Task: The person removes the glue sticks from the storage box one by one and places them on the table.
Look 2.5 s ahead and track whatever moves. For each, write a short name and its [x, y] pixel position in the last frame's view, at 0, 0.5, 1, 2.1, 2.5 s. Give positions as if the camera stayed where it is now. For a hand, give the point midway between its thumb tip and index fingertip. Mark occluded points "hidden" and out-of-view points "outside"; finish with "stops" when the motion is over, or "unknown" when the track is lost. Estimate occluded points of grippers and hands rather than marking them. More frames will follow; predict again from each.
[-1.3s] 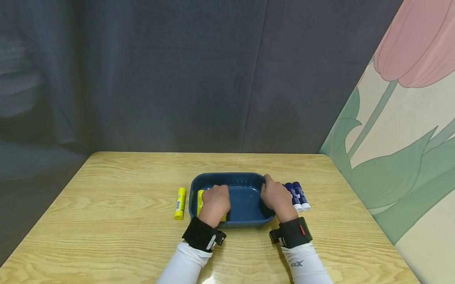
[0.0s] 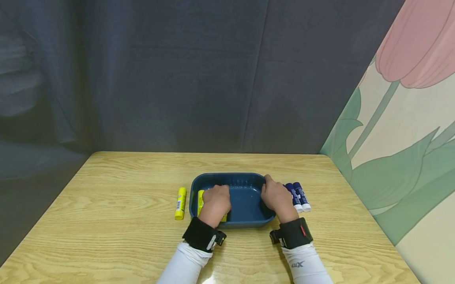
left hand: [233, 202] [233, 201] [234, 201] [234, 196] [231, 193]

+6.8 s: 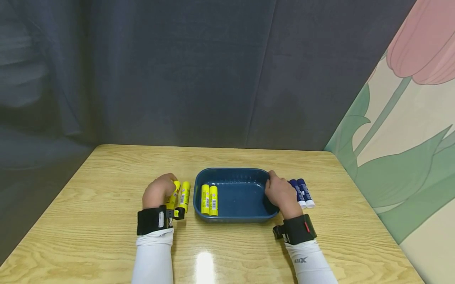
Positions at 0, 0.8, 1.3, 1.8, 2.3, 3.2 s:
left hand: [178, 186] [180, 185] [180, 186] [179, 185] [178, 188] [195, 175]

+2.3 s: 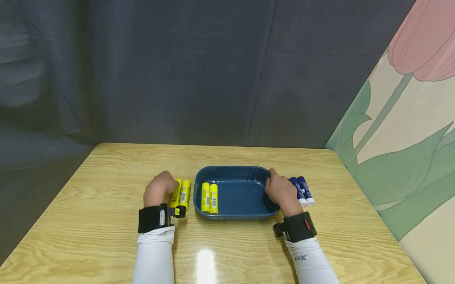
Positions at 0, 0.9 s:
left hand: [178, 186] [195, 173]

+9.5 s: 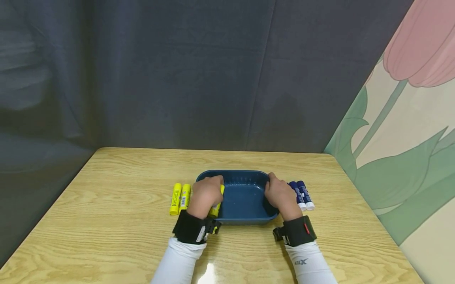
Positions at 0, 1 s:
yellow glue stick: [218, 200] [202, 191]
left hand: [227, 194] [212, 181]

